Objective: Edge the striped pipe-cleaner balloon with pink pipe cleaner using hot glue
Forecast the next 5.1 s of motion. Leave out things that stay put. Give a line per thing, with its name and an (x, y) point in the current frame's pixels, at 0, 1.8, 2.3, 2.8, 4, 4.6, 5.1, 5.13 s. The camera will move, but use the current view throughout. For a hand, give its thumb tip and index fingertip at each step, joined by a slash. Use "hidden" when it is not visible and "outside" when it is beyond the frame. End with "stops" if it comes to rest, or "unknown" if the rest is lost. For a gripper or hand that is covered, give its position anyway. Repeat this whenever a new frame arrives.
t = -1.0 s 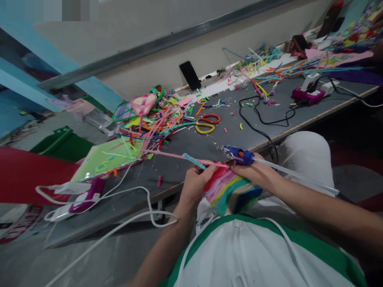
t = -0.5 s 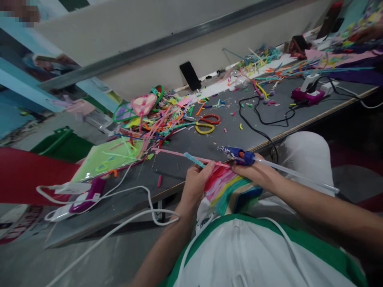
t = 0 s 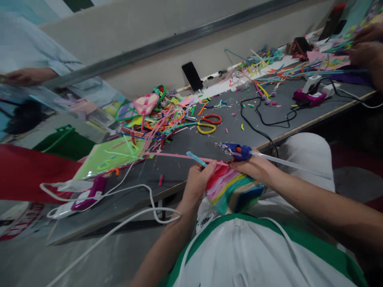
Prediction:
rainbow striped pipe-cleaner balloon: (232, 189) (232, 189) (233, 189) (235, 188) (242, 186) (229, 195) stops
blue hot glue gun: (237, 151) (242, 152) (237, 150) hidden (243, 140) (253, 144) stops
long pink pipe cleaner: (187, 157) (189, 156) (189, 153) (187, 151) (213, 142) (224, 142) (218, 140) (218, 140)
left hand: (217, 162)/(218, 165) (218, 162)/(218, 165) (219, 162)/(220, 163) (221, 161)/(221, 165) (226, 170)/(225, 169) (227, 169)/(225, 163) (221, 169)/(228, 162) (220, 167)/(228, 162)

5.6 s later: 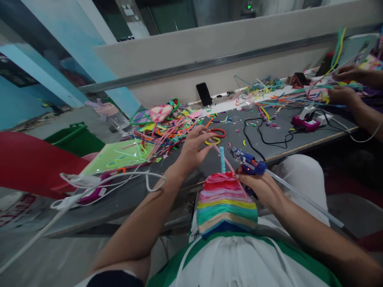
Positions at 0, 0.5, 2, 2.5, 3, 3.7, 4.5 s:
long pink pipe cleaner: (227, 161) (229, 159) (225, 174) (225, 173) (228, 178) (226, 174) (226, 174)
left hand: (212, 146)/(216, 137) (219, 140)/(222, 145) (215, 176)/(223, 176) (219, 175)/(224, 174) (220, 183)/(227, 183) (219, 175)/(222, 172) (221, 175)/(223, 176)

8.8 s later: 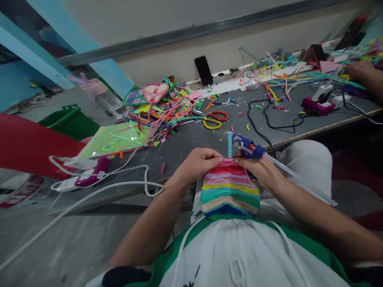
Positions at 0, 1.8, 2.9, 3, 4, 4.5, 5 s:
blue hot glue gun: hidden hidden (264, 187) (263, 187) (265, 186) (271, 182) (271, 154)

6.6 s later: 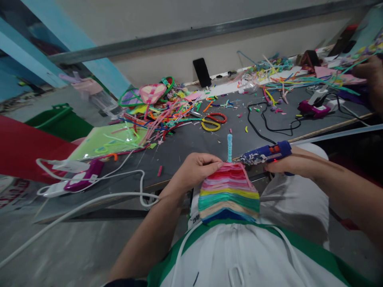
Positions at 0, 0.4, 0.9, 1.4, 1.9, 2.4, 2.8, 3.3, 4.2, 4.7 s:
blue hot glue gun: (267, 154) (271, 154) (276, 157) (282, 171) (277, 172) (276, 173) (279, 174) (276, 183) (258, 189) (259, 188)
right hand: (266, 168)/(272, 170) (270, 169)/(275, 170) (276, 172)/(280, 173) (277, 182)/(280, 183) (272, 181)/(278, 184) (273, 182)/(277, 183) (274, 184)/(281, 187) (272, 190)/(272, 189) (261, 188)/(264, 189) (264, 186)/(268, 190)

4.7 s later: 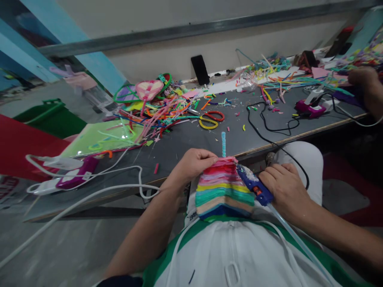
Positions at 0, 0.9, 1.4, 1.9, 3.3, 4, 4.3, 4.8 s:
blue hot glue gun: (255, 185) (262, 191) (245, 187) (242, 185) (246, 183) (258, 179) (282, 167) (266, 168)
right hand: (260, 183)/(263, 187) (266, 189)/(267, 192) (250, 187)/(251, 186) (248, 184)/(249, 184) (251, 181)/(253, 184) (257, 183)/(262, 184) (269, 179)/(267, 175) (258, 179)/(260, 178)

